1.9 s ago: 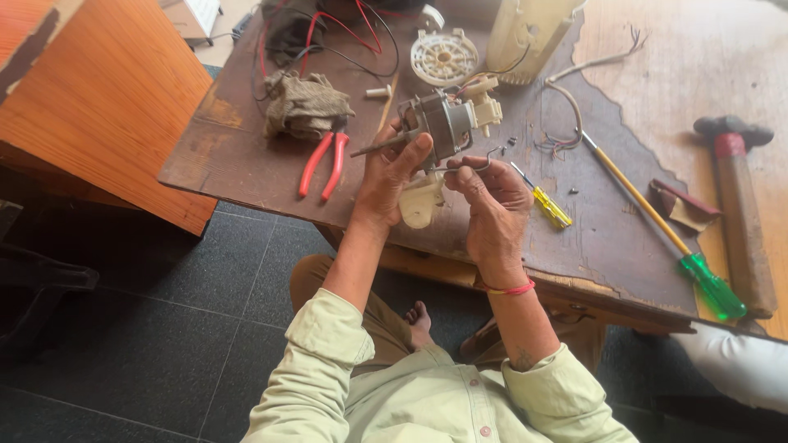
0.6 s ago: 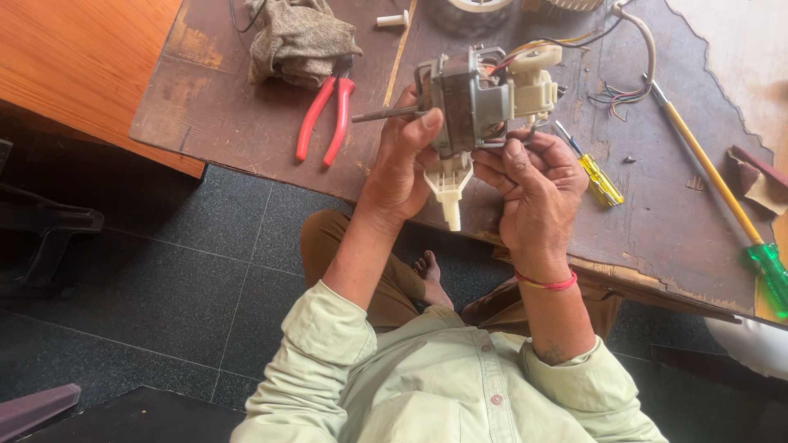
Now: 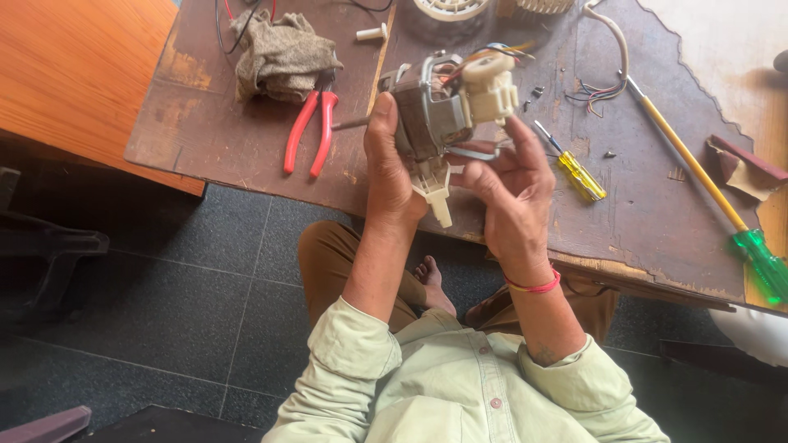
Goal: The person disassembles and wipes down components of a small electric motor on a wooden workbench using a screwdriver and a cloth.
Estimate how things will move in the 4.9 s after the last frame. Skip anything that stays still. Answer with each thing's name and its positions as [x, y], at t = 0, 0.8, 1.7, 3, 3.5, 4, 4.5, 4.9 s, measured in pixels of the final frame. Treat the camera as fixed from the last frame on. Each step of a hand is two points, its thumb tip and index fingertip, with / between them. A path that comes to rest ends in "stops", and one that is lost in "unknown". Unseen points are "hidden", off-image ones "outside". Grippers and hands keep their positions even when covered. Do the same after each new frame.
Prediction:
small electric fan motor with plastic gearbox and bracket: [431, 108] [411, 109] [415, 120] [413, 128] [420, 129] [423, 128] [399, 124] [395, 128]
left hand: [377, 101]/[425, 86] [350, 109]/[406, 92] [358, 123]/[406, 98] [366, 132]/[402, 108] [371, 136]/[411, 106] [389, 141]/[393, 107] [361, 140]/[373, 104] [342, 137]/[379, 106]
right hand: [471, 169]/[496, 117] [444, 179]/[456, 137] [470, 157]/[476, 143] [472, 159]/[473, 148] [474, 160]/[482, 144] [471, 156]/[491, 127] [413, 218]/[476, 110] [451, 170]/[467, 130]

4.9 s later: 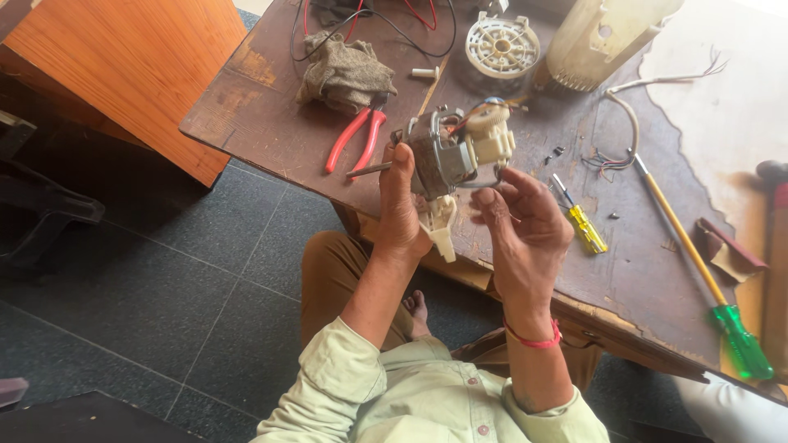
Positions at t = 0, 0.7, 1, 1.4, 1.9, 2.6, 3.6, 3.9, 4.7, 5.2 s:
small electric fan motor with plastic gearbox and bracket: [441, 153] [445, 143] [450, 143] [461, 149] [467, 140] [496, 113] [474, 236] [458, 226] [429, 163] [449, 157]
left hand: [396, 149]/[427, 133] [387, 151]/[445, 130] [385, 161]/[436, 127] [418, 169]/[444, 122] [448, 160]/[451, 126] [476, 136]/[475, 129] [437, 211]/[430, 135] [421, 210]/[409, 168] [330, 130]/[397, 108] [373, 123]/[425, 85]
right hand: [483, 198]/[502, 168] [479, 219]/[485, 188] [469, 224]/[491, 182] [492, 218]/[508, 183] [513, 202]/[530, 182] [489, 206]/[501, 180] [517, 242]/[538, 202] [503, 241]/[525, 193] [491, 215]/[522, 150] [490, 211]/[490, 189]

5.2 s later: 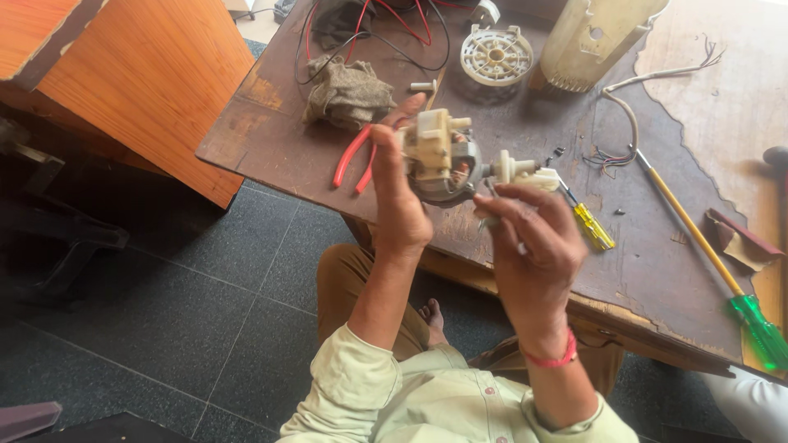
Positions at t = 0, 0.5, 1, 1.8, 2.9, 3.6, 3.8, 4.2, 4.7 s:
small electric fan motor with plastic gearbox and bracket: [446, 165] [470, 155] [481, 153] [487, 150] [477, 139] [465, 154] [466, 152] [462, 152] [455, 147]
left hand: [373, 136]/[421, 100] [443, 114]/[439, 73] [480, 130]/[481, 99] [504, 160]/[500, 112] [504, 146]/[488, 101] [477, 126]/[463, 88] [476, 124]/[460, 86] [466, 120]/[452, 86] [458, 115]/[446, 79]
right hand: [488, 214]/[486, 193] [500, 159]/[504, 141] [509, 151]/[515, 131] [521, 164]/[526, 144] [500, 164]/[512, 138] [497, 214]/[516, 170] [509, 216]/[532, 165] [506, 231]/[512, 199] [503, 228]/[538, 184]

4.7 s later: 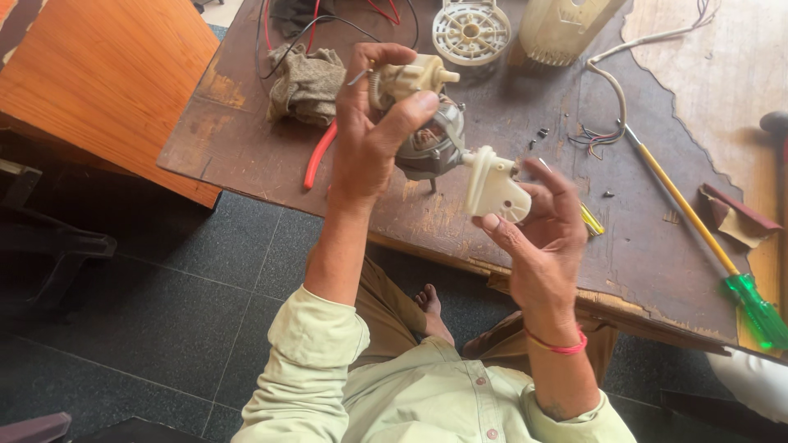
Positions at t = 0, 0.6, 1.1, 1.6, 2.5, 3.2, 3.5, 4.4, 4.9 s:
small electric fan motor with plastic gearbox and bracket: [427, 138] [436, 153] [444, 152] [412, 108] [442, 101] [476, 127] [466, 145] [455, 192] [472, 159]
left hand: [426, 103]/[410, 62] [441, 131]/[422, 91] [463, 154]/[447, 109] [396, 59]/[391, 24] [460, 45]/[439, 31] [540, 79]/[530, 6] [564, 108]/outside [546, 146]/[578, 62] [549, 130]/[595, 35]
right hand: [486, 221]/[521, 170] [523, 207]/[524, 186] [530, 212]/[534, 197] [595, 218]/[607, 203] [578, 223]/[592, 216] [582, 203]/[606, 179] [496, 162]/[534, 94] [516, 149]/[520, 112] [524, 151]/[530, 104]

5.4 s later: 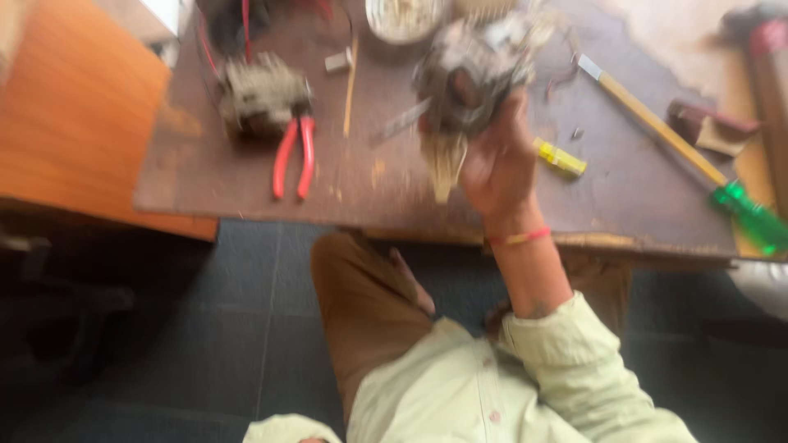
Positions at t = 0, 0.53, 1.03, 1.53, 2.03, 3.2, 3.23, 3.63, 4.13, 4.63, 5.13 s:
small electric fan motor with plastic gearbox and bracket: [470, 76] [469, 97] [471, 100] [465, 100] [429, 95] [429, 112] [428, 112] [387, 126] [377, 134] stops
left hand: [510, 231]/[478, 136] [402, 234]/[373, 201] [437, 195]/[417, 148] [427, 188]/[416, 147] [412, 178]/[408, 142] [404, 171]/[385, 115] [405, 168]/[387, 109] [387, 166]/[365, 108] [375, 169]/[359, 119] [366, 174]/[364, 125] [364, 174]/[372, 129]
right hand: [527, 101]/[484, 72] [521, 118]/[469, 89] [512, 129]/[510, 90] [506, 123]/[501, 79] [456, 134]/[504, 77] [446, 152]/[491, 99] [445, 154]/[490, 99] [428, 168]/[465, 90] [445, 159]/[464, 109] [440, 161]/[463, 118] [438, 159]/[458, 120]

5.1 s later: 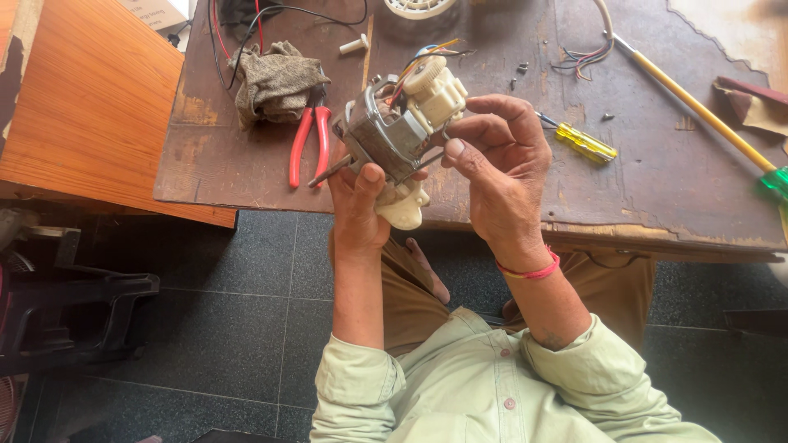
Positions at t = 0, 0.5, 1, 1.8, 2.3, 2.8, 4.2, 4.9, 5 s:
small electric fan motor with plastic gearbox and bracket: [387, 129] [390, 121] [391, 120] [379, 129] [373, 129] [372, 125] [378, 143] [368, 157] [369, 159]
left hand: [374, 168]/[381, 116] [372, 149]/[385, 114] [374, 144]/[384, 115] [362, 148]/[367, 119] [355, 151]/[364, 123] [355, 151]/[361, 125] [372, 180]/[363, 135] [346, 197]/[366, 150] [351, 202]/[365, 154]
right hand: [452, 148]/[475, 104] [456, 136]/[478, 93] [454, 136]/[475, 96] [454, 142]/[465, 100] [445, 142]/[459, 105] [445, 147]/[456, 107] [457, 157]/[463, 122] [434, 186]/[438, 152] [436, 183]/[442, 152]

